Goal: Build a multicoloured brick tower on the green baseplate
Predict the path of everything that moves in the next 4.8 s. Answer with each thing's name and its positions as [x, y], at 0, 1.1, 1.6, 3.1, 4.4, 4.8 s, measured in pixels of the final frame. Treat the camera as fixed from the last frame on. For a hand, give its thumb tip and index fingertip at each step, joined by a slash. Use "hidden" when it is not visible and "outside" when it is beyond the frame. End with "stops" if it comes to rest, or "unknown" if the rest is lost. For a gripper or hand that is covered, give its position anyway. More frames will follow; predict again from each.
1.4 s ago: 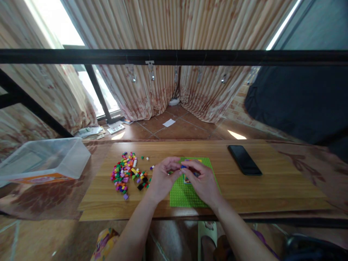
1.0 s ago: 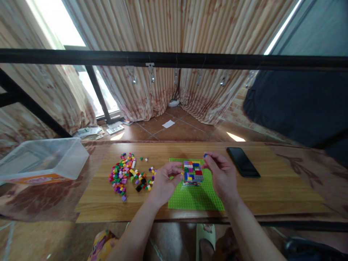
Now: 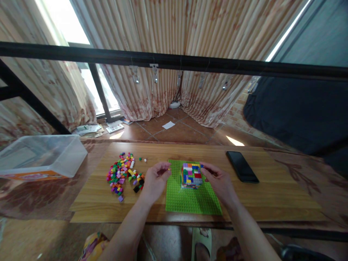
small yellow brick: hidden hidden hidden [177, 177] [196, 169] [197, 170]
left hand: [172, 172]/[172, 167] [172, 174]/[173, 169] [173, 174]/[174, 169] [182, 184]/[181, 175] [202, 190]/[199, 172] [204, 191]/[200, 171]
right hand: [201, 169]/[199, 164] [198, 170]/[198, 164] [203, 167]/[202, 163] [179, 185]/[174, 182] [199, 171]/[196, 169] [203, 168]/[200, 167]

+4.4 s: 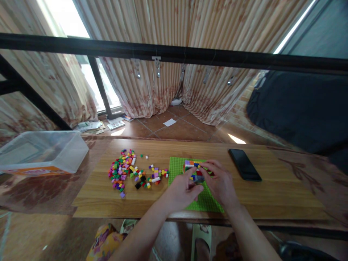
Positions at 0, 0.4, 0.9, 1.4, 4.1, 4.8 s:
left hand: [204, 188]/[201, 170] [206, 189]/[202, 168] [203, 189]/[201, 170] [201, 189]/[199, 170] [172, 173]/[175, 170] [189, 170]/[193, 165]
right hand: [201, 168]/[198, 166] [205, 165]/[202, 164] [202, 164]/[200, 163] [201, 165]/[200, 163] [181, 219]/[174, 220] [202, 166]/[198, 166]

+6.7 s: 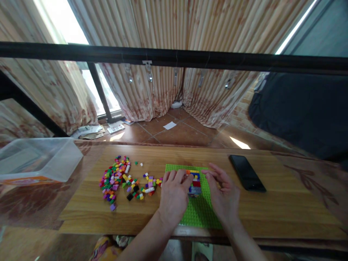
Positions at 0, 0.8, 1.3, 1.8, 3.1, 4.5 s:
small white brick: hidden hidden hidden [174, 185] [204, 171] [192, 176]
left hand: [186, 182]/[193, 178] [136, 173]/[143, 170] [143, 178]/[146, 179] [170, 188]/[173, 180] [168, 182]/[174, 181] [166, 183]/[173, 182]
right hand: [208, 173]/[209, 165] [207, 172]/[206, 167] [199, 174]/[197, 171] [177, 185]/[175, 177] [200, 174]/[202, 170] [195, 175]/[191, 175]

